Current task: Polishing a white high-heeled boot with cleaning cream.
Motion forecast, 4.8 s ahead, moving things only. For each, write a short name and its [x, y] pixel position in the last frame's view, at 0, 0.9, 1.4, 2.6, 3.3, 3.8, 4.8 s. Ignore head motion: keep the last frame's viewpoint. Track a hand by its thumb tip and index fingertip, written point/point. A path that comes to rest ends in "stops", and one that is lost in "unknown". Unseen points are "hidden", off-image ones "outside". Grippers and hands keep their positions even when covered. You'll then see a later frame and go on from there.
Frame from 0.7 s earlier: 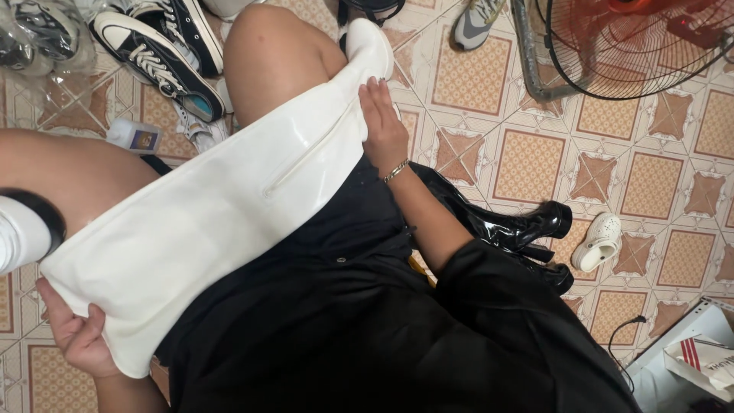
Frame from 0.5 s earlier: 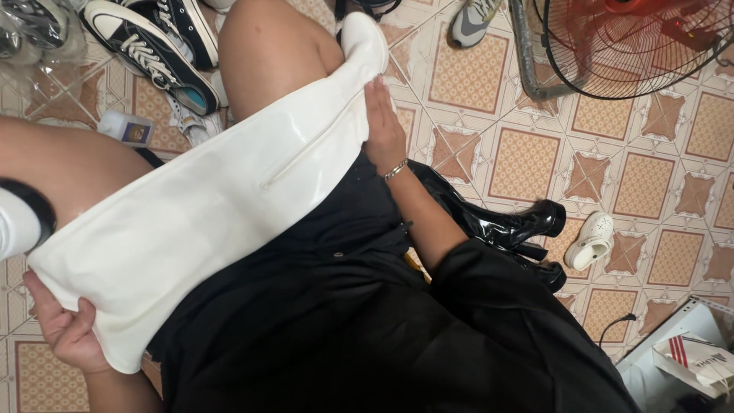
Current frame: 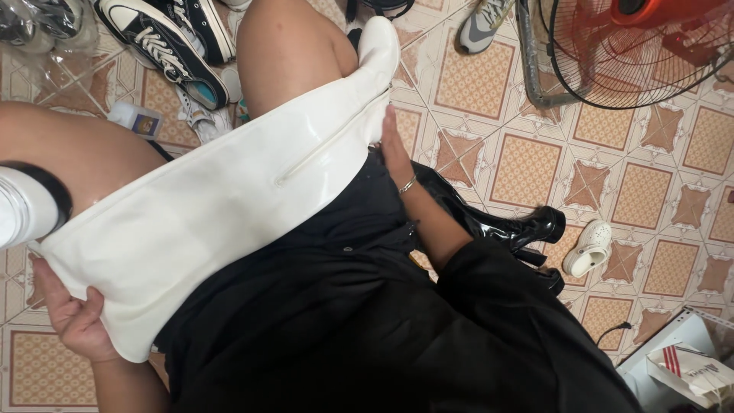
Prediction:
white high-heeled tall boot: [252, 187] [244, 187] [264, 189] [222, 255] [103, 348] [99, 343] [169, 260]
right hand: [375, 140]/[378, 116] [349, 44]/[363, 20] [371, 79]/[372, 83] [280, 107]/[286, 82] [46, 244]/outside [29, 256]/outside [233, 202]/[217, 146]

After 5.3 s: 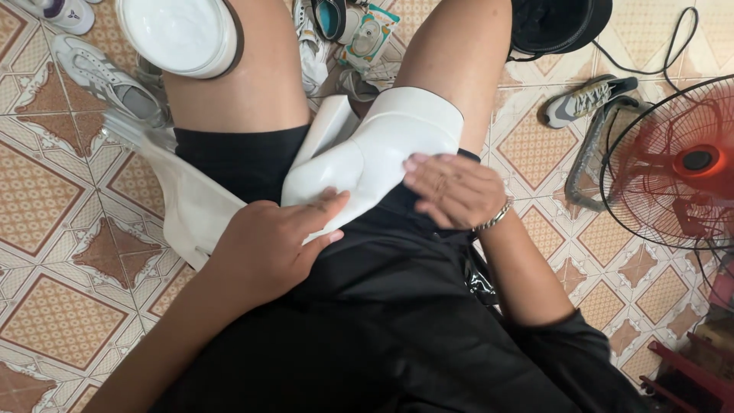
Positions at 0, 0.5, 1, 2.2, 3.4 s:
white high-heeled tall boot: [321, 179] [301, 180] [324, 172] [291, 178] [297, 192]
round jar of white cream: [178, 32] [178, 32] [178, 32] [178, 32] [182, 82]
left hand: [337, 238]/[346, 196] [329, 227]/[335, 188] [305, 182]/[309, 159] [265, 177]/[266, 153] [278, 186]/[276, 173]
right hand: [417, 209]/[405, 181] [335, 198]/[322, 148] [386, 148]/[388, 101] [321, 109]/[302, 48] [216, 150]/outside

